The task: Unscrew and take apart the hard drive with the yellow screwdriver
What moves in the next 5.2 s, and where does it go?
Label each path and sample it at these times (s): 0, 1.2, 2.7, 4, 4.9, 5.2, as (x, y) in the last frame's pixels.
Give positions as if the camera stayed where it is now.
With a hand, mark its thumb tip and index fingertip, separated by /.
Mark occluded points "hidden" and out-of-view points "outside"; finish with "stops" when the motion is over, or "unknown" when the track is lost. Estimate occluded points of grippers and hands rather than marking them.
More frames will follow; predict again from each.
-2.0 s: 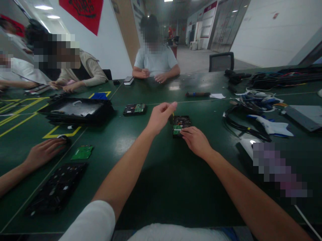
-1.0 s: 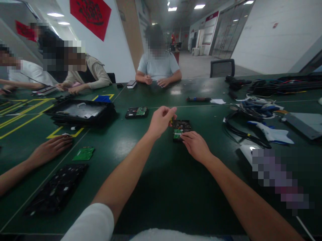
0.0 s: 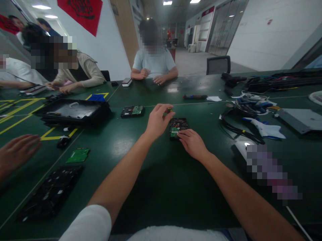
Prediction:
left hand: (173, 112)/(174, 108) (175, 116)/(178, 108) (174, 117)/(177, 109) (173, 118)/(173, 111) (172, 118)/(173, 111) (176, 118)/(175, 112)

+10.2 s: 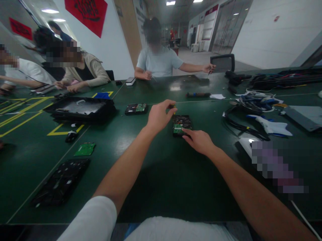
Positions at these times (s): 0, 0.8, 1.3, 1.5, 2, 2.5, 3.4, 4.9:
yellow and black screwdriver: (172, 110) (175, 112) (176, 115) (174, 114) stops
left hand: (175, 109)/(176, 104) (182, 108)/(178, 108) (180, 107)/(180, 106) (177, 106)/(176, 107) (175, 107)/(174, 109) (176, 107)/(179, 112) stops

